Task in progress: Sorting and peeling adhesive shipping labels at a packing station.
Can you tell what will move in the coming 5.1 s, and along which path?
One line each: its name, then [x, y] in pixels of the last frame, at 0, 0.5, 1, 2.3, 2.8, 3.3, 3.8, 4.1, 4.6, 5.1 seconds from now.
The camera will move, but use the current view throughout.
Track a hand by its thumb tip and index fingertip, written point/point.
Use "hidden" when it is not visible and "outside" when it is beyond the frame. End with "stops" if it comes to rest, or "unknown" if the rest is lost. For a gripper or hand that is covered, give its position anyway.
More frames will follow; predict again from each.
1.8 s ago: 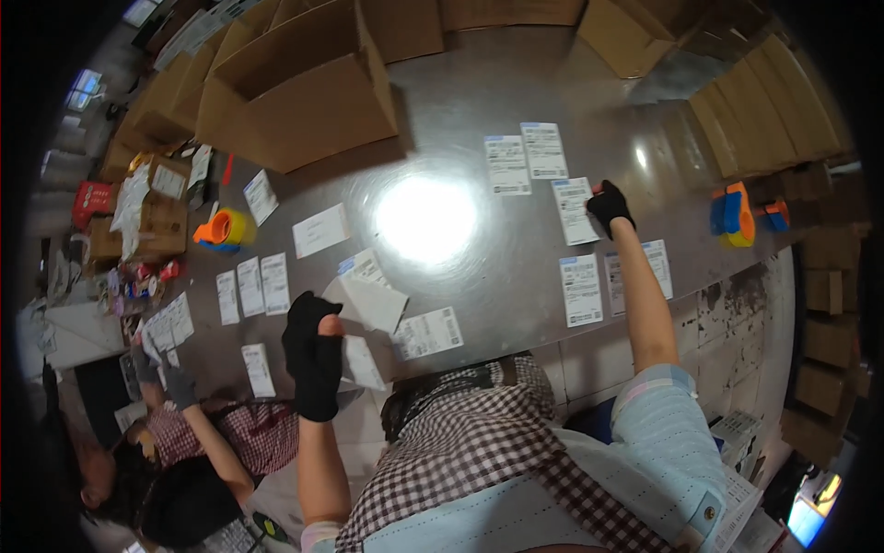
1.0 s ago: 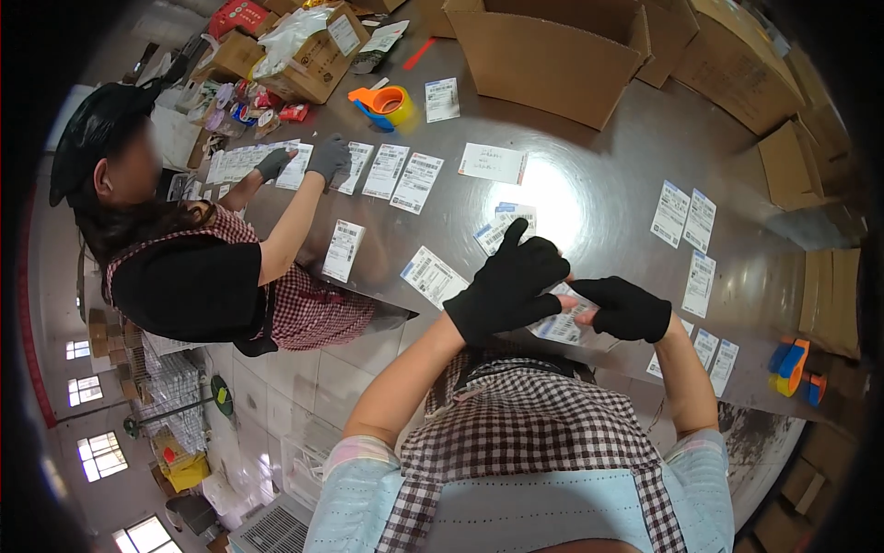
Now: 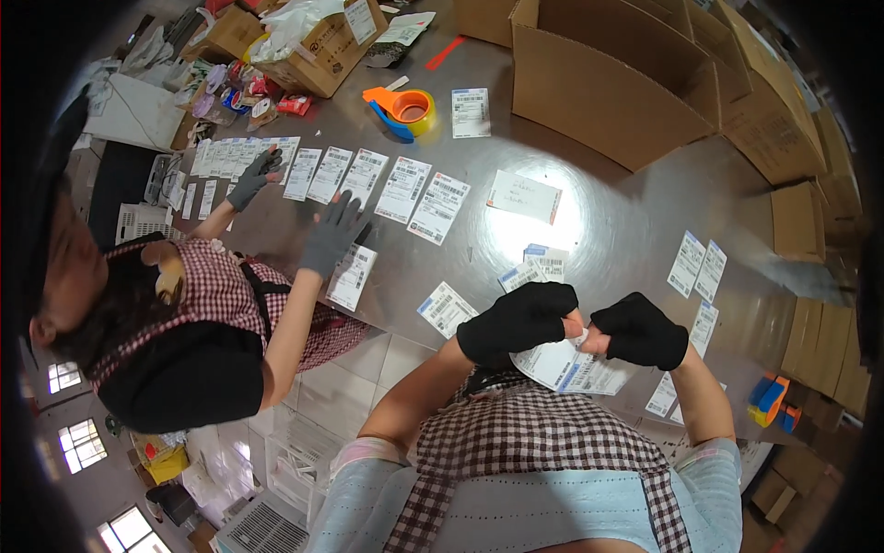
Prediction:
long folded strip of shipping labels: [555, 364] [541, 311] [537, 308] [516, 296] [512, 312] [515, 328] [582, 410] [583, 392] [583, 397] [576, 355]
single torn-off shipping label: hidden [553, 216] [542, 209] [459, 238] [392, 237] [293, 222] hidden hidden hidden hidden
white label with handwriting: [525, 196] [525, 196] [512, 190] [413, 243] [357, 227] [267, 212] hidden hidden hidden hidden
single blue-headed shipping label: [471, 113] [471, 113] [471, 113] [459, 119] [391, 205] [320, 231] hidden hidden hidden hidden
left hand: [575, 332]/[570, 327] [537, 266]/[534, 286] [539, 265]/[536, 287] [458, 253]/[477, 255] [457, 264]/[480, 256] [467, 276]/[497, 297] [638, 422]/[632, 396] [565, 329]/[548, 302] [512, 314]/[499, 299] [550, 249]/[536, 248]
right hand: [587, 346]/[600, 345] [557, 201]/[559, 191] [549, 198]/[545, 189] [465, 109]/[465, 105] [400, 215]/[385, 194] [314, 191]/[309, 147] [610, 395]/[600, 375] [604, 399]/[590, 378] [601, 400]/[588, 379] [592, 372]/[585, 342]

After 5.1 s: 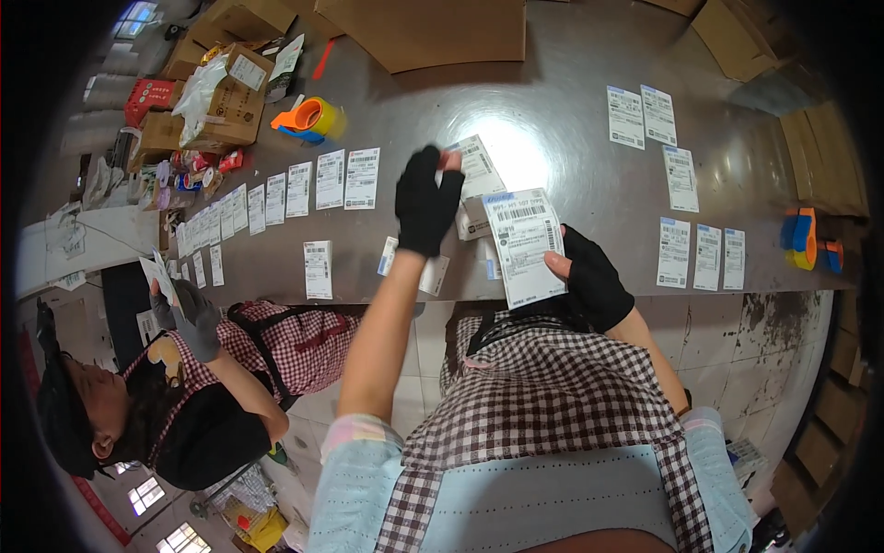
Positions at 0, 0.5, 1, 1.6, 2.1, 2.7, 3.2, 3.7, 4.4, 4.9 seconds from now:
long folded strip of shipping labels: [526, 247] [508, 234] [508, 235] [491, 222] [493, 223] [513, 238] [514, 230] [525, 220] [499, 205] [501, 208]
left hand: [454, 161]/[446, 169] [487, 264]/[496, 251] [496, 267]/[501, 250] [445, 204]/[474, 182] [449, 206]/[471, 184] [473, 210]/[489, 182] [477, 215]/[483, 188] [484, 231]/[503, 209] [465, 204]/[477, 180] [447, 197]/[472, 171]
right hand: [547, 257]/[534, 232] [529, 241]/[517, 218] [531, 241]/[520, 219] [534, 271]/[522, 232] [536, 278]/[523, 254] [542, 278]/[541, 259] [547, 285]/[548, 268] [541, 236]/[535, 214] [537, 266]/[536, 248] [556, 266]/[560, 248]

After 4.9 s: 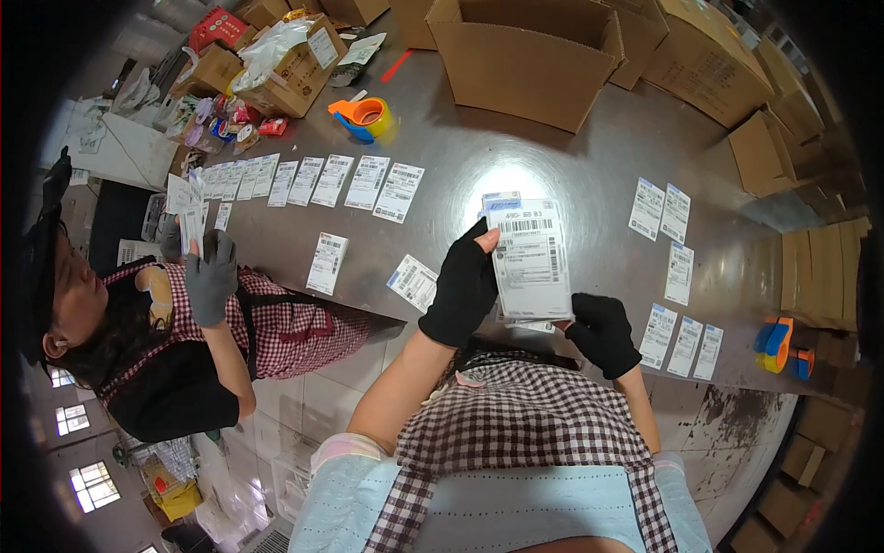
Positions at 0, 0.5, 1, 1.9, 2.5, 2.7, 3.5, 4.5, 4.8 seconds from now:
long folded strip of shipping labels: [530, 260] [537, 286] [536, 277] [531, 263] [526, 263] [546, 279] [535, 269] [572, 325] [577, 319]
left hand: [494, 236]/[519, 221] [507, 253]/[522, 228] [511, 264]/[518, 241] [502, 246]/[521, 229] [499, 242]/[519, 226] [523, 264]/[531, 240] [506, 261]/[515, 241] [546, 280]/[543, 263] [558, 267]/[555, 255]
right hand: [560, 323]/[566, 308] [560, 332]/[562, 319] [561, 338]/[567, 320] [544, 317]/[544, 296] [560, 322]/[558, 303] [565, 304]/[571, 283] [564, 333]/[569, 320] [586, 363]/[605, 342] [591, 366]/[606, 345]

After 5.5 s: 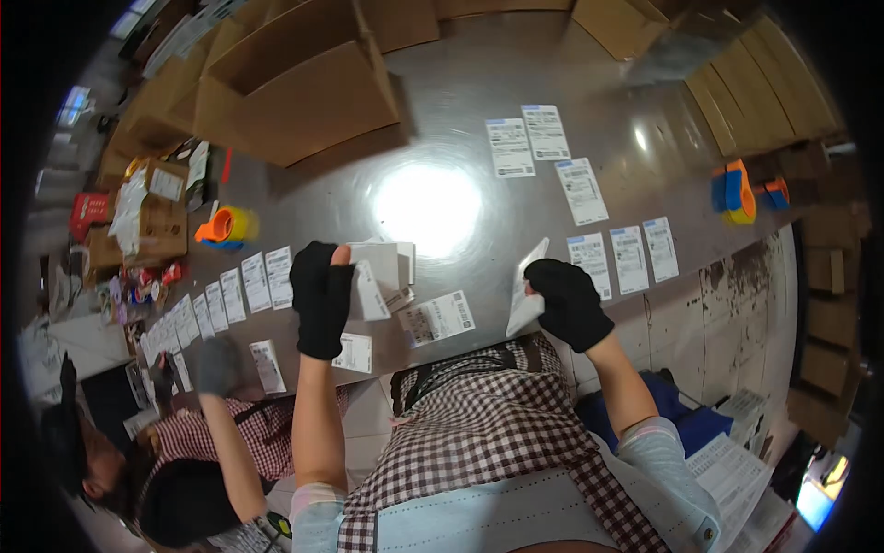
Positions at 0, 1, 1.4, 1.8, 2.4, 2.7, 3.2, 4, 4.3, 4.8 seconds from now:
long folded strip of shipping labels: [370, 283] [378, 293] [375, 297] [480, 357] [389, 304] [389, 304] [371, 304] [377, 312] [381, 301] [393, 306]
folded stack of shipping labels: [526, 288] [599, 243] [578, 194] stops
left hand: [344, 249]/[341, 265] [342, 260]/[342, 279] [344, 277]/[339, 286] [493, 326]/[473, 294] [378, 345]/[394, 339] [382, 344]/[393, 340] [319, 307]/[346, 274] [324, 299]/[345, 272] [350, 301]/[367, 274] [355, 300]/[358, 264]
right hand: [535, 299]/[532, 290] [601, 237]/[600, 226] [595, 196]/[605, 170] [458, 307]/[430, 288] [393, 292]/[381, 269] [393, 292]/[383, 270] [408, 326]/[392, 305] [427, 344]/[405, 312] [418, 311]/[400, 284] [438, 341]/[426, 326]

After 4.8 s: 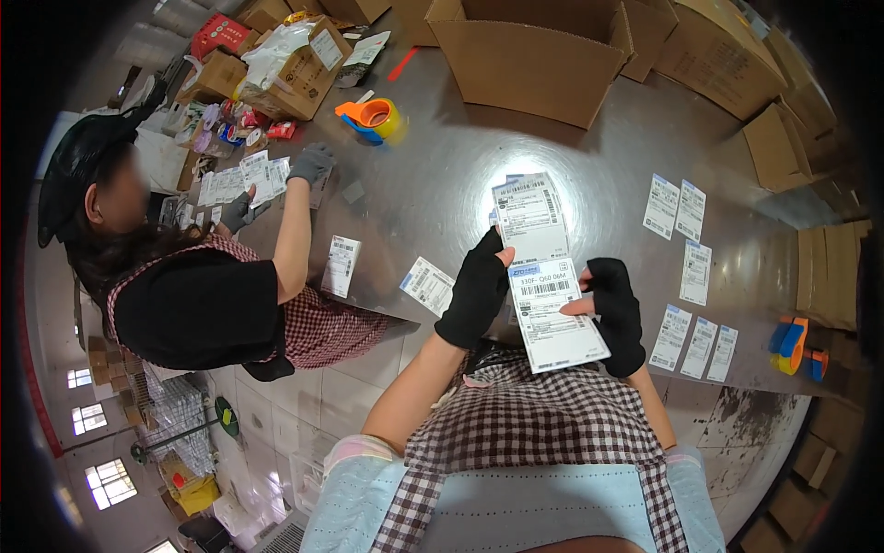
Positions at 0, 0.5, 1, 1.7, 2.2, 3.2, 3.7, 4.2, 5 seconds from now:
long folded strip of shipping labels: [543, 274] [537, 266] [523, 240] [517, 259] [520, 252] [579, 321] [597, 318] [488, 269] [497, 306]
left hand: [512, 249]/[523, 220] [491, 243]/[525, 233] [493, 227]/[516, 212] [487, 230]/[518, 225] [497, 237]/[515, 221] [555, 283]/[549, 256] [569, 278]/[560, 269] [475, 232]/[456, 242] [482, 270]/[462, 278]
right hand: [563, 325]/[567, 306] [556, 284]/[556, 275] [553, 302]/[555, 298] [567, 305]/[563, 278] [552, 326]/[555, 308] [602, 355]/[603, 341] [612, 361]/[614, 346] [663, 290]/[662, 288] [657, 276]/[664, 266]

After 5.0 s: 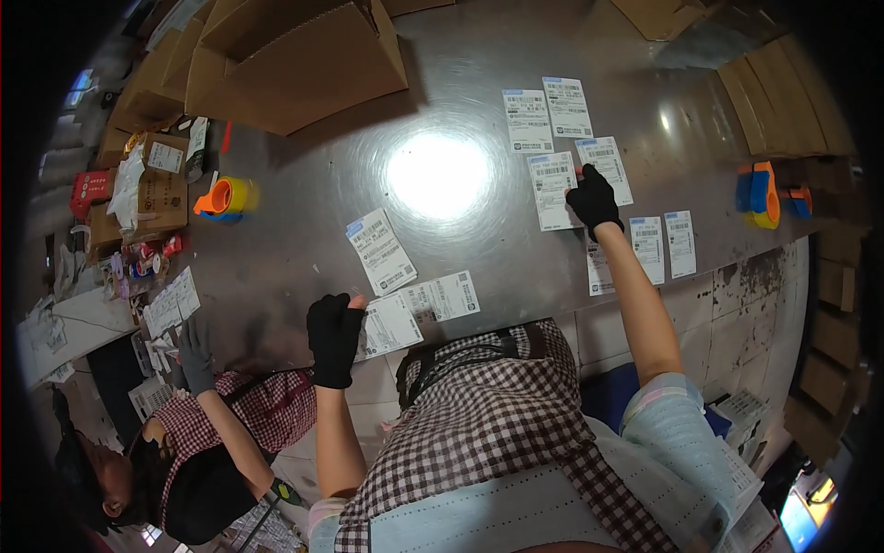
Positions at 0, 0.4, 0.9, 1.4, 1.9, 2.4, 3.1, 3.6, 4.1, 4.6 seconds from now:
long folded strip of shipping labels: [388, 325] [427, 314] [496, 198] stops
blue-headed label stack with QR code: [380, 250] [380, 250] [380, 250] [384, 248] [375, 252] [343, 252] [343, 252] [343, 252] [343, 252] hidden
folded label strip with QR codes: [441, 297] [441, 297] [441, 297] [441, 297] [423, 303] [398, 285] [368, 292] [372, 291] [385, 292] [385, 291]
left hand: [358, 298]/[348, 314] [420, 288]/[397, 293] [363, 286]/[349, 282] [401, 288]/[387, 261] [381, 291]/[374, 287] [347, 314]/[378, 304] [299, 304]/[338, 262] [322, 285]/[343, 255] [343, 282]/[365, 253] [363, 290]/[372, 258]
right hand: [566, 192]/[571, 177] [469, 267]/[469, 246] [521, 201]/[530, 202] [534, 210]/[557, 209] [432, 267]/[421, 282] [404, 286]/[393, 277] [416, 323]/[417, 310] [424, 326]/[410, 299] [428, 299]/[414, 284] [432, 323]/[419, 310]

